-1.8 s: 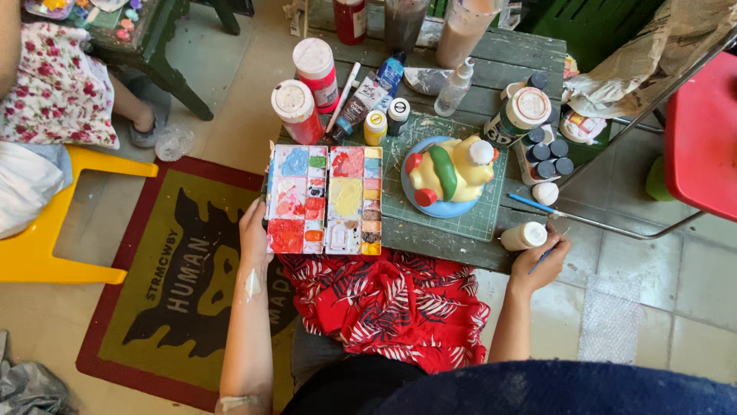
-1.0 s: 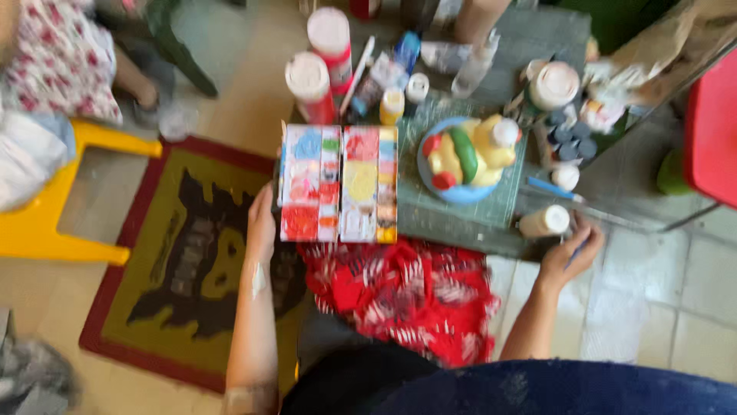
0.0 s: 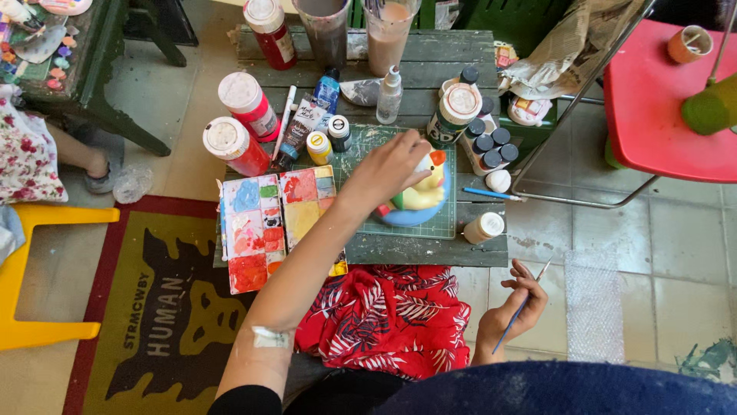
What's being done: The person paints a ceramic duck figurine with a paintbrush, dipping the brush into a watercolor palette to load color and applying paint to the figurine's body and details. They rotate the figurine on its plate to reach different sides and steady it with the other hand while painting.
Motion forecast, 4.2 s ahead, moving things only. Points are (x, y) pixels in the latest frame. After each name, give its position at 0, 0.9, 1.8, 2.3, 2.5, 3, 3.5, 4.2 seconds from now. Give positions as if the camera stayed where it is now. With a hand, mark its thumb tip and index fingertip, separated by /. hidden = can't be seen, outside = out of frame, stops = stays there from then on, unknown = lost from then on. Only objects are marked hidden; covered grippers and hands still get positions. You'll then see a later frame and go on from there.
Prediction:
yellow ceramic duck figurine with blue base: (412, 187) (406, 193) (395, 183) (400, 188) (391, 190) (387, 189) (380, 194) (385, 205)
thin dark blue paintbrush: (521, 308) (499, 313) (374, 274) (337, 250) (321, 239) (280, 212) (465, 270) (485, 232)
left hand: (427, 175)/(424, 151) (401, 189)/(391, 165) (358, 161)/(364, 136) (378, 162)/(387, 137) (367, 164)/(376, 139) (358, 165)/(367, 141) (349, 171)/(358, 148) (364, 180)/(376, 156)
right hand: (525, 286)/(521, 280) (502, 290)/(494, 282) (360, 270)/(361, 268) (264, 208)/(273, 207) (258, 211)/(264, 204) (253, 210)/(264, 204) (454, 258)/(451, 257) (479, 224)/(468, 227)

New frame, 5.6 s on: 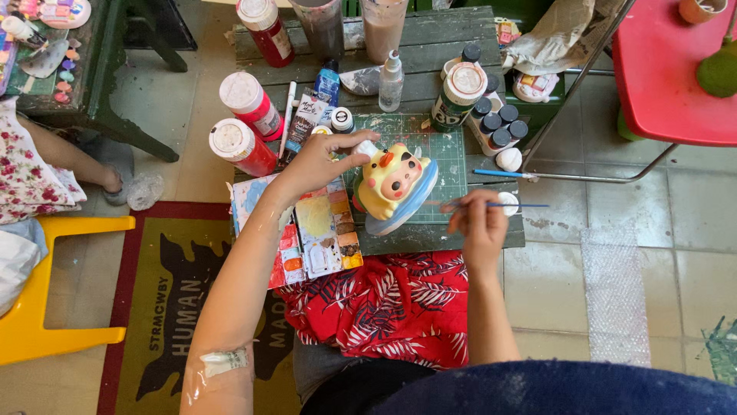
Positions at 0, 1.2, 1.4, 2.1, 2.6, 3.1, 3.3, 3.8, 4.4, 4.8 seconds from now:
thin dark blue paintbrush: (488, 204) (488, 198) (486, 198) (495, 202) (486, 208) (494, 196) (485, 218) (478, 221) (484, 226) (457, 240)
right hand: (481, 199)/(470, 201) (487, 193)/(475, 196) (483, 193)/(471, 195) (485, 197)/(474, 198) (483, 199)/(471, 200) (490, 192)/(480, 191) (478, 208)/(465, 206) (471, 213)/(458, 212) (468, 218)/(457, 216) (449, 232)/(438, 232)

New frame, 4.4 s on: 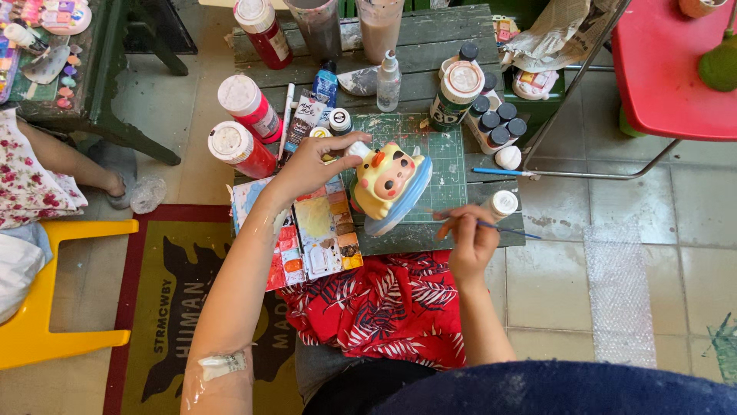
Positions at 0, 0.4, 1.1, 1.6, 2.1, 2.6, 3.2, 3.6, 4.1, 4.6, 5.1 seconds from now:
yellow ceramic duck figurine with blue base: (388, 184) (388, 183) (390, 183) (389, 183) (390, 180) (394, 181) (395, 185) (411, 164) (407, 168) (397, 157) (397, 157)
thin dark blue paintbrush: (484, 225) (456, 240) (490, 217) (483, 230) (470, 242) (436, 266) (494, 254) (520, 264) (511, 261) (435, 255) (305, 252)
left hand: (360, 163)/(369, 137) (359, 162)/(367, 137) (361, 162)/(369, 136) (361, 161)/(369, 135) (360, 158)/(367, 133) (364, 160)/(369, 133) (369, 164)/(375, 140) (418, 165)/(429, 144) (429, 173)/(442, 171) (369, 233)/(376, 231) (327, 266)/(335, 275)
right hand: (467, 217)/(456, 215) (448, 232)/(438, 231) (480, 211)/(469, 208) (468, 222)/(458, 218) (450, 231)/(438, 233) (423, 247)/(421, 247) (482, 241)/(475, 235) (516, 253)/(509, 243) (508, 248)/(502, 240) (433, 250)/(428, 250) (330, 242)/(294, 219)

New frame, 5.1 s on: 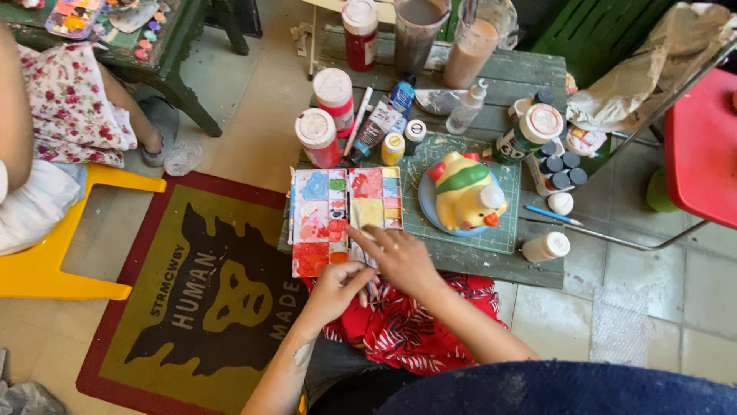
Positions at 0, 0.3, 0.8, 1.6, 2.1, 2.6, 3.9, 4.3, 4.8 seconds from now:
thin dark blue paintbrush: (355, 256) (315, 230) (282, 219) (292, 221) (286, 224) (280, 222) (279, 222) (281, 211) (307, 217)
clear spray bottle: (466, 107) (466, 107) (464, 97) (362, 177) (347, 185) hidden (472, 81) (463, 103) (462, 96)
left hand: (372, 274)/(375, 284) (318, 261)/(324, 264) (279, 258)/(285, 261) (293, 238)/(292, 238) (281, 241)/(281, 242) (276, 240)/(276, 241) (275, 241)/(273, 243) (278, 233)/(277, 236) (307, 234)/(305, 236)
right hand: (380, 251)/(356, 222) (457, 101)/(517, 47) (450, 107)/(478, 74) (369, 147)/(356, 144) (355, 184)/(319, 159) (337, 191)/(308, 166) (459, 53)/(480, 30) (458, 75)/(477, 45) (315, 229)/(298, 212)

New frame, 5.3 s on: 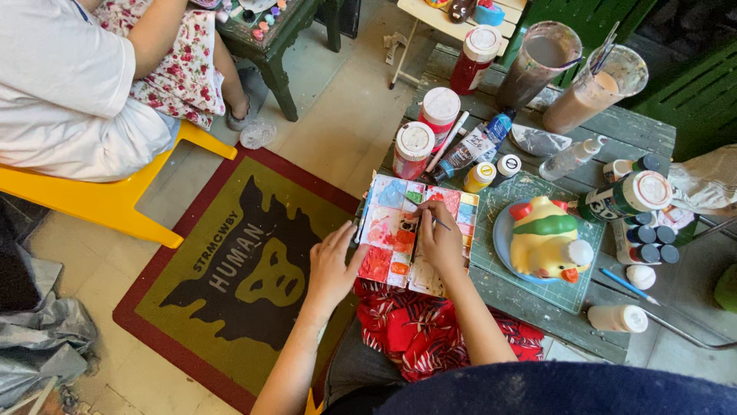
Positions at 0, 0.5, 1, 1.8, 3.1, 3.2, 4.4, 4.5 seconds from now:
thin dark blue paintbrush: (428, 214) (423, 206) (427, 207) (422, 204) (425, 209) (421, 209) (551, 342) (588, 370)
left hand: (365, 247)/(352, 226) (372, 253)/(353, 228) (373, 253)/(351, 225) (372, 254)/(350, 224) (369, 251)/(348, 225) (368, 251)/(349, 225) (404, 257)/(393, 221) (468, 275)/(469, 241)
right hand: (427, 211)/(423, 208) (426, 209)/(420, 208) (426, 204)/(422, 203) (422, 200)/(417, 200) (423, 203)/(420, 204) (422, 205)/(419, 204) (551, 338)/(553, 343) (595, 372)/(593, 373)

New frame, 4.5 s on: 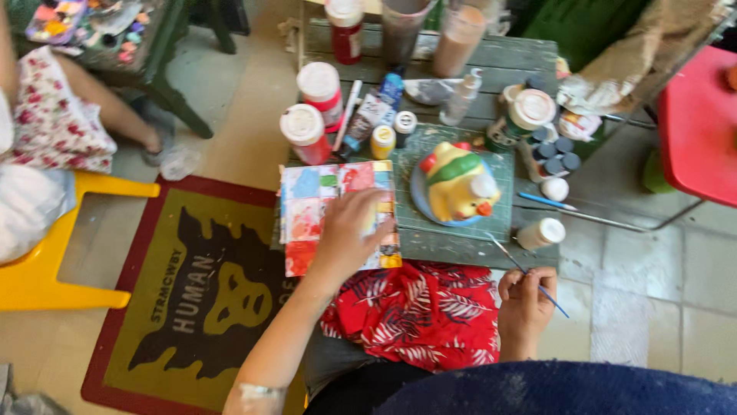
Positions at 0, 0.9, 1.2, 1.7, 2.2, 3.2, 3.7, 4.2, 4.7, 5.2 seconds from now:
yellow ceramic duck figurine with blue base: (455, 184) (468, 203) (464, 208) (455, 196) stops
thin dark blue paintbrush: (527, 274) (562, 307) (559, 300) (500, 249) (533, 259) (519, 274) (515, 268) (524, 266) (529, 266) (538, 258)
left hand: (392, 224)/(382, 192) (489, 192)/(472, 170) (473, 176)/(458, 166) (450, 153)/(440, 149) stops
right hand: (533, 273)/(532, 275) (576, 307)/(566, 305) (574, 301)/(561, 298) (520, 248)/(506, 248) (540, 254)/(527, 253) (517, 262)/(506, 259) (518, 261)/(506, 257) (526, 256)/(513, 254) (530, 256)/(517, 254) (541, 247)/(527, 245)

